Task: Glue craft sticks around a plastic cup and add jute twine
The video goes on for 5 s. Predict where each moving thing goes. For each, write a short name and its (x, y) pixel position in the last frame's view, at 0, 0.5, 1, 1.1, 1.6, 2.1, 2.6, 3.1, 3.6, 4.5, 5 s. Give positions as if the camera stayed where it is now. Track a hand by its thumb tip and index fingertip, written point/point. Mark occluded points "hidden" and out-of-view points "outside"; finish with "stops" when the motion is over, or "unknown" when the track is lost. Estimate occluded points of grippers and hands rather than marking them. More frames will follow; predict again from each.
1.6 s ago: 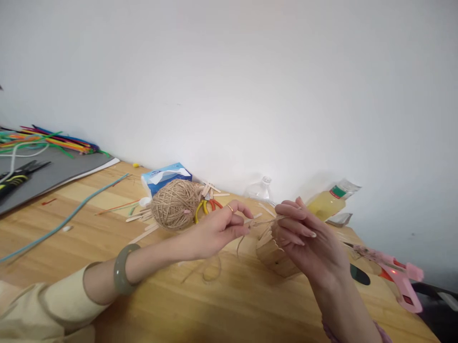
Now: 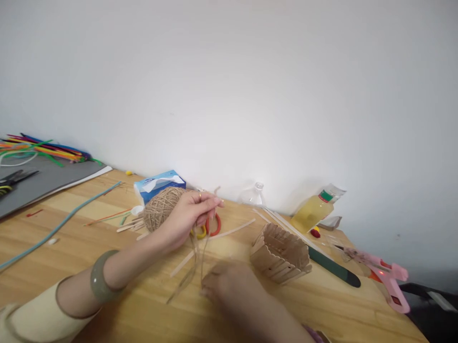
cut length of jute twine: (198, 243) (228, 247) (226, 241) (227, 241) (224, 245) (224, 252) (219, 252) (219, 245) (222, 245) (233, 226) (234, 231)
left hand: (222, 199)/(223, 208) (243, 239)/(233, 254) (236, 229)/(230, 226) (234, 229)/(229, 227) (230, 236)/(225, 234) (224, 246)/(224, 253) (223, 243)/(224, 245) (224, 236)/(224, 237) (231, 236)/(230, 237) (235, 229)/(232, 234) (236, 233)/(228, 243)
right hand: (208, 281)/(212, 292) (242, 228)/(238, 226) (250, 231)/(237, 234) (252, 228)/(242, 229) (251, 233)/(244, 238) (236, 251)/(241, 260) (227, 248)/(229, 263) (232, 240)/(228, 240) (232, 234)/(231, 236) (274, 209)/(276, 216) (287, 206)/(298, 221)

